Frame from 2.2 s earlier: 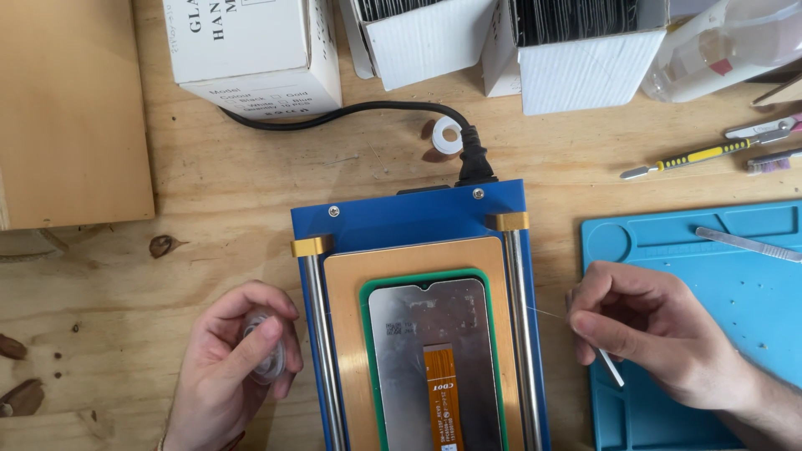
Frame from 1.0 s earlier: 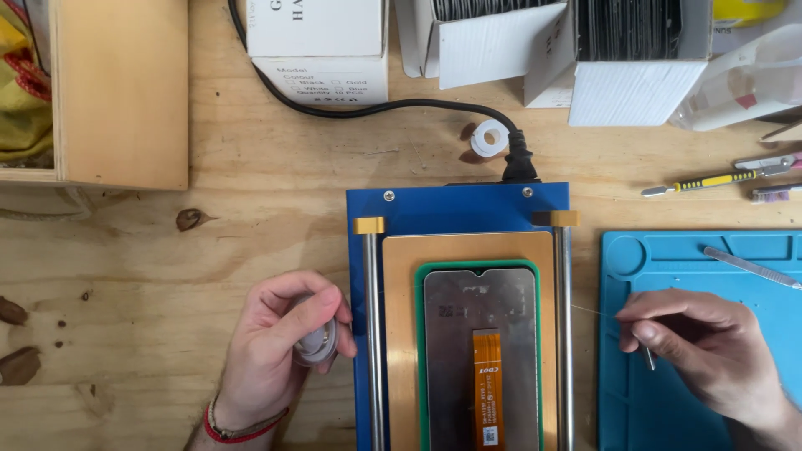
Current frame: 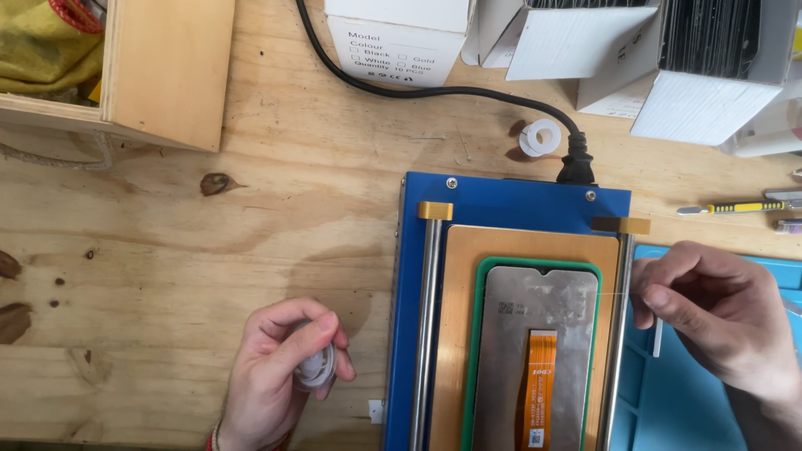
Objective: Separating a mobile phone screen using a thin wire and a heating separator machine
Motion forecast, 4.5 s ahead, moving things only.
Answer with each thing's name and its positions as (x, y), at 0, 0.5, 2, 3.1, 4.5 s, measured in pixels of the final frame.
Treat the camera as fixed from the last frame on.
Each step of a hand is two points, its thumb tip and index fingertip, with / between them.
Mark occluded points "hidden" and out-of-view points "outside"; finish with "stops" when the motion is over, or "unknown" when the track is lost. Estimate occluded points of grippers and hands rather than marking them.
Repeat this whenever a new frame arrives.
white spool of thin cutting wire: (313, 358) (290, 375) (340, 340) (347, 331) (332, 366)
small metal rod wire handle: (658, 326) (648, 329) (657, 364) (656, 383) (658, 338)
left hand: (331, 319)/(338, 344) (302, 336)/(310, 357) (356, 325)/(355, 303) (356, 298)/(361, 317) (351, 329)/(358, 346)
right hand: (650, 295)/(650, 300) (632, 297)/(635, 305) (641, 331)/(644, 347) (645, 352)/(648, 370) (654, 308)/(646, 307)

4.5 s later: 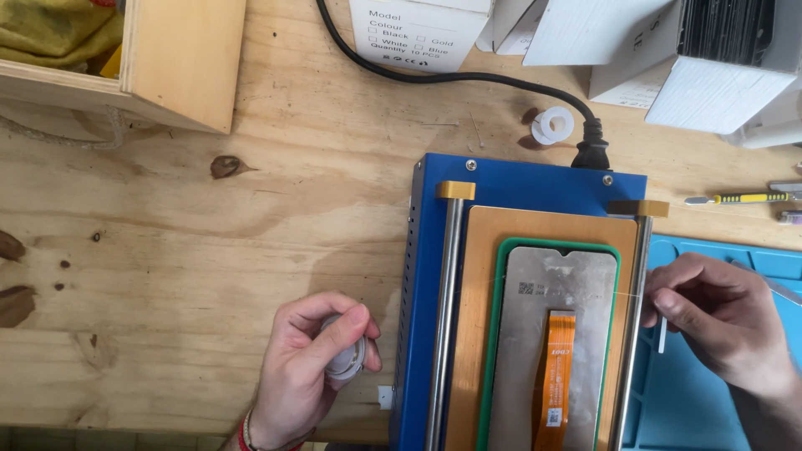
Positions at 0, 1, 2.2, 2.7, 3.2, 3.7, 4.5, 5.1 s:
white spool of thin cutting wire: (343, 350) (306, 390) (338, 344) (363, 351) (363, 348) (360, 335) (353, 352) (331, 382)
small metal rod wire handle: (663, 326) (657, 322) (658, 347) (654, 359) (664, 372) (661, 378) (681, 349) (666, 333)
left hand: (363, 313)/(369, 330) (316, 348)/(327, 365) (324, 323)/(325, 316) (366, 305)/(370, 324) (373, 313)/(374, 322) (372, 314)/(373, 313) (371, 314)/(379, 330) (342, 340)/(350, 352)
right hand: (659, 296)/(651, 296) (648, 290)/(645, 307) (645, 319)/(642, 333) (649, 337)/(645, 348) (659, 348)/(650, 361) (657, 358)/(649, 367) (684, 319)/(670, 328) (662, 304)/(649, 308)

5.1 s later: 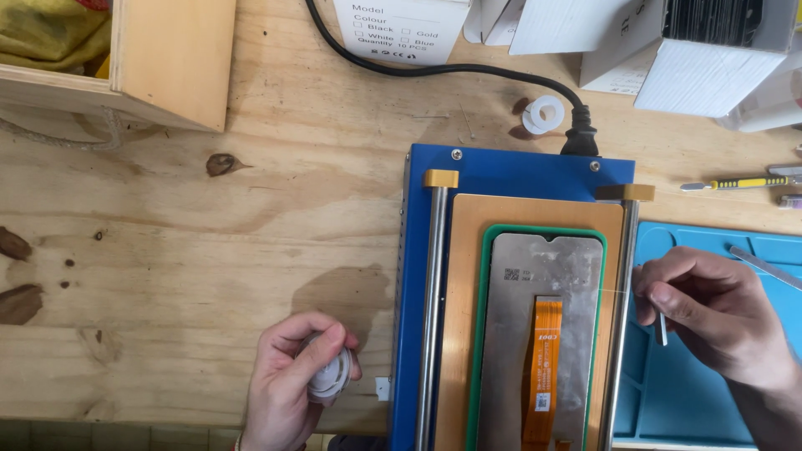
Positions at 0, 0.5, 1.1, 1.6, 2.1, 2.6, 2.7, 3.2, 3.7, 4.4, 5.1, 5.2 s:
white spool of thin cutting wire: (327, 372) (313, 398) (300, 414) (303, 362) (338, 355) (349, 344) (351, 340) (360, 344) (360, 354) (331, 392) (302, 415) (302, 414)
small metal rod wire handle: (662, 319) (651, 311) (643, 314) (650, 324) (656, 340) (658, 357) (659, 360) (653, 368) (665, 347) (653, 329) (644, 320) (645, 320)
left hand: (337, 331)/(346, 343) (321, 355)/(335, 370) (303, 376)/(319, 385) (291, 348)/(272, 310) (332, 318)/(332, 319) (363, 308)/(366, 321) (365, 308)/(368, 322) (371, 311)/(380, 328) (380, 316)/(390, 338) (346, 348)/(360, 366) (313, 367)/(329, 386) (302, 371)/(325, 385)
right hand: (657, 290)/(644, 295) (643, 283)/(636, 290) (628, 288)/(623, 300) (630, 296)/(630, 311) (641, 312)/(638, 329) (649, 329)/(643, 343) (650, 332)/(645, 348) (645, 344)/(638, 353) (661, 324)/(646, 312) (647, 303)/(637, 300) (632, 295)/(629, 304) (632, 295)/(629, 305)

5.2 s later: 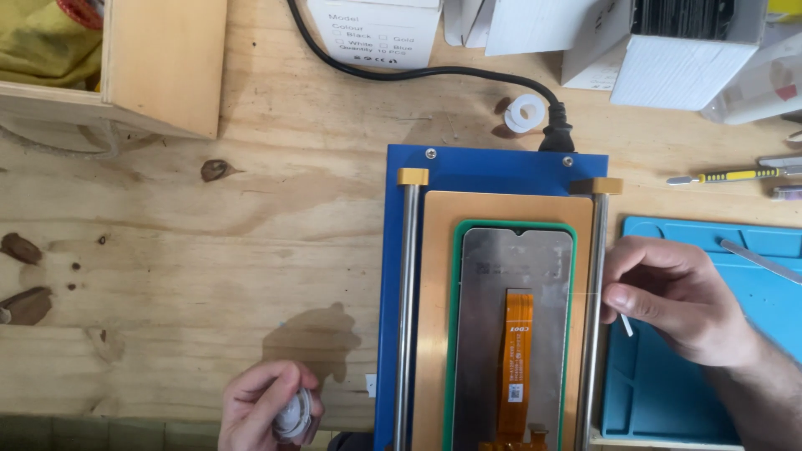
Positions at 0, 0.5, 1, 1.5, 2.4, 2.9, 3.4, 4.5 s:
white spool of thin cutting wire: (292, 412) (287, 376) (322, 346) (340, 346) (345, 347) (324, 372) (304, 402) (300, 383)
small metal rod wire handle: (624, 317) (628, 331) (636, 346) (643, 363) (662, 359) (656, 337) (642, 330) (627, 337)
left hand: (293, 370)/(315, 384) (265, 349)/(294, 343) (316, 325)/(302, 318) (345, 315)/(354, 323) (367, 316)/(368, 329) (344, 337)/(352, 358) (316, 364)/(326, 381) (287, 360)/(285, 351)
right hand: (610, 293)/(608, 303) (610, 307)/(606, 315) (620, 320)/(619, 331) (634, 338)/(625, 345) (651, 322)/(651, 333) (645, 308)/(647, 318) (624, 298)/(624, 303) (608, 312)/(612, 324)

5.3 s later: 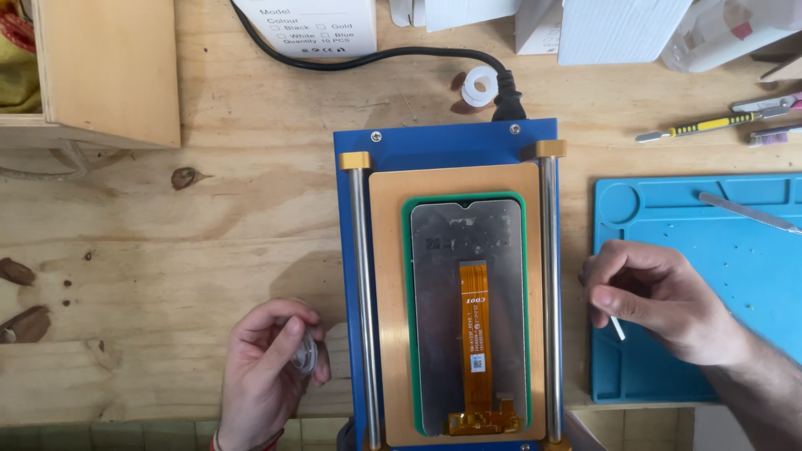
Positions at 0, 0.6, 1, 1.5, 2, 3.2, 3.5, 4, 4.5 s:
white spool of thin cutting wire: (302, 348) (306, 327) (319, 332) (314, 343) (303, 363) (268, 406) (272, 380) (291, 351) (308, 347)
small metal rod wire handle: (614, 319) (632, 340) (641, 349) (653, 333) (638, 309) (595, 302) (600, 311) (610, 324) (620, 342)
left hand: (299, 322)/(313, 324) (313, 301)/(327, 308) (324, 303)/(338, 313) (330, 312)/(340, 330) (317, 329)/(328, 348) (254, 385)/(283, 378) (257, 362)/(263, 349) (279, 333)/(296, 325) (319, 320)/(321, 332)
right hand: (596, 295)/(601, 310) (621, 313)/(622, 329) (630, 321)/(633, 338) (639, 316)/(624, 305) (626, 284)/(619, 281) (568, 282)/(570, 292) (572, 287)/(574, 298) (588, 299)/(590, 312) (606, 318)/(604, 331)

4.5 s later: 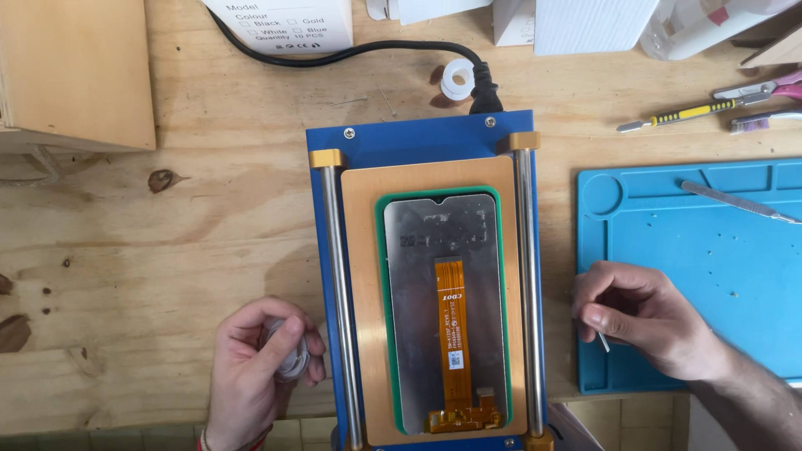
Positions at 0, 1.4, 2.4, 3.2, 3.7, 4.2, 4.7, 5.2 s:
white spool of thin cutting wire: (288, 350) (288, 367) (257, 422) (267, 373) (290, 353) (289, 339) (298, 349) (294, 357)
small metal rod wire handle: (601, 336) (630, 316) (587, 311) (586, 325) (600, 342) (619, 351) (637, 354) (640, 335)
left hand: (299, 321)/(302, 333) (304, 332)/(312, 348) (264, 384)/(279, 399) (249, 345)/(256, 349) (280, 322)/(298, 326) (301, 319)/(311, 317) (316, 329)/(328, 336) (317, 333)/(326, 346)
right hand: (587, 312)/(586, 324) (603, 292)/(611, 299) (549, 292)/(550, 296) (560, 304)/(565, 314) (582, 319)/(583, 329) (606, 325)/(600, 335) (629, 328)/(621, 337) (634, 308)/(620, 306)

